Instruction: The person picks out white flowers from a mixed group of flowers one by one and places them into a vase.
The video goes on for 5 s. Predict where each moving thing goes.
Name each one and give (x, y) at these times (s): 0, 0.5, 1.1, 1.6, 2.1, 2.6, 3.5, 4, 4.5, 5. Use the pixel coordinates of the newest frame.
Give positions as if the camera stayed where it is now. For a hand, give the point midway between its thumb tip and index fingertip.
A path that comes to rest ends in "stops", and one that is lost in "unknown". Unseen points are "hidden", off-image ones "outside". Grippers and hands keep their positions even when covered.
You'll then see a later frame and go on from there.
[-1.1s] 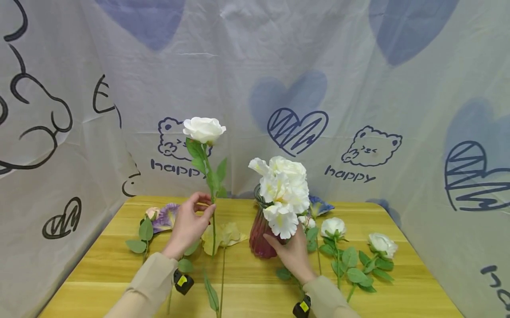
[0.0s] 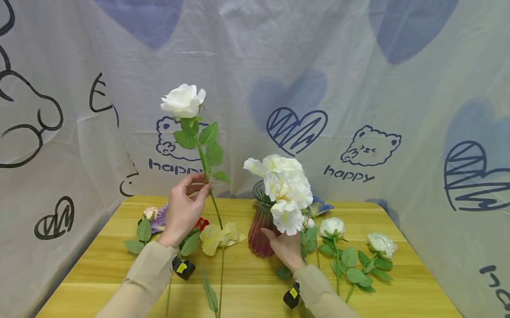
white rose with leafy stem: (184, 102) (185, 87) (166, 53) (199, 78) (221, 105) (228, 123) (238, 135) (241, 125) (260, 138) (252, 149)
left hand: (211, 180) (220, 170) (225, 151) (237, 161) (245, 173) (250, 186) (254, 188) (255, 185) (258, 193) (252, 189)
right hand: (267, 215) (265, 216) (267, 217) (268, 228) stops

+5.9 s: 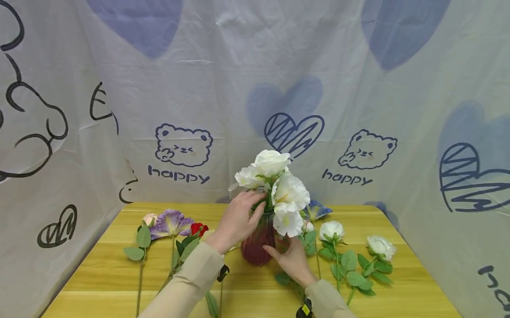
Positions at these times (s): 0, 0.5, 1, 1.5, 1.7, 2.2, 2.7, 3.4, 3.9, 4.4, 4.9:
white rose with leafy stem: (271, 163) (256, 167) stops
left hand: (265, 197) (245, 196) (223, 220) (230, 245) (238, 251) (256, 259) (267, 265) (277, 272) stops
right hand: (268, 229) (268, 231) (281, 237) (302, 238) (310, 242) (328, 258) (341, 268) (344, 283) (339, 288) (340, 290) (338, 293)

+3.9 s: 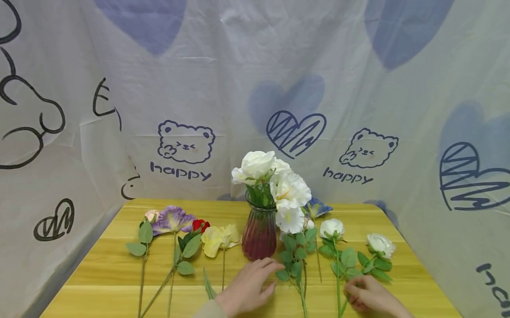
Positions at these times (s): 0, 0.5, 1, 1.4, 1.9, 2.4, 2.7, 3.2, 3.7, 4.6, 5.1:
white rose with leafy stem: (380, 246) (380, 247) (380, 246) (378, 241) (375, 236) (356, 228) (359, 228) (363, 227) (373, 197) (377, 151) (368, 136)
left hand: (278, 269) (278, 269) (276, 269) (277, 269) (276, 269) (276, 269) (276, 269) (272, 263) (255, 234) (263, 208) (263, 210)
right hand: (339, 284) (339, 286) (338, 289) (345, 292) (355, 285) (358, 281) (360, 282) (359, 277) (364, 255) (351, 225) (342, 215)

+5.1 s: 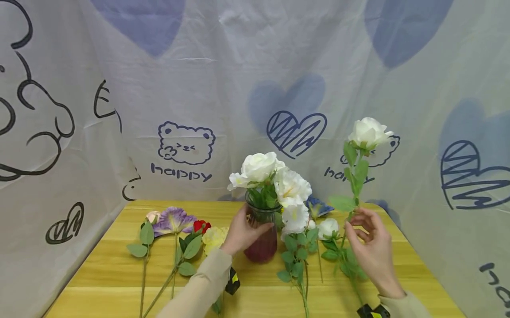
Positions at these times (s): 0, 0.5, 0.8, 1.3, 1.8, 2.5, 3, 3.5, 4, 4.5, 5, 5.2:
white rose with leafy stem: (259, 167) (259, 167) (259, 167) (259, 167) (259, 167) (259, 167) (250, 161) (244, 161) stops
white rose with leafy stem: (369, 135) (385, 116) (401, 106) (431, 110) (443, 126) (408, 128) (375, 125) (322, 124) (302, 141) (295, 143) (299, 138) (311, 129)
left hand: (263, 210) (263, 212) (263, 212) (263, 212) (253, 217) (273, 204) (263, 192) (258, 191) stops
right hand: (343, 215) (335, 198) (330, 189) (321, 180) (320, 183) (308, 182) (296, 184) (277, 186) (271, 195) (269, 200) (271, 196) (278, 192)

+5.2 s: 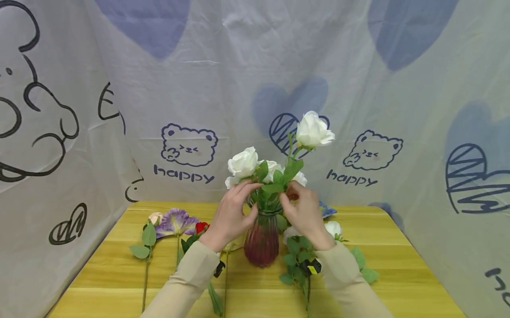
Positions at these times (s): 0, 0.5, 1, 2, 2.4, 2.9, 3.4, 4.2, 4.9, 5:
white rose with leafy stem: (313, 132) (309, 126) (293, 153) (285, 166) (286, 171) stops
left hand: (257, 193) (256, 193) (256, 193) (257, 194) (255, 198) (244, 216) (256, 242) (285, 263) (308, 275) (308, 275)
right hand: (280, 195) (279, 192) (268, 202) (272, 196) (273, 200) (288, 212) (312, 229) (338, 260) (350, 290) (348, 291)

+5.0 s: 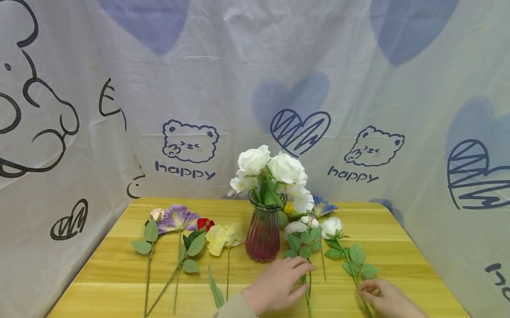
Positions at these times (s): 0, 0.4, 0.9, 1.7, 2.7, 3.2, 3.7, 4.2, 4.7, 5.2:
white rose with round bloom and light green stem: (331, 228) (331, 228) (332, 227) (331, 228) (338, 216) (347, 182) (351, 147) (373, 105) (441, 85) (409, 95)
left hand: (310, 270) (312, 272) (312, 272) (314, 273) (312, 300) (311, 285) (303, 237) (287, 209) (256, 209) (257, 211)
right hand: (349, 286) (344, 287) (342, 283) (344, 269) (344, 262) (345, 234) (335, 210) (325, 188) (328, 167) (312, 172)

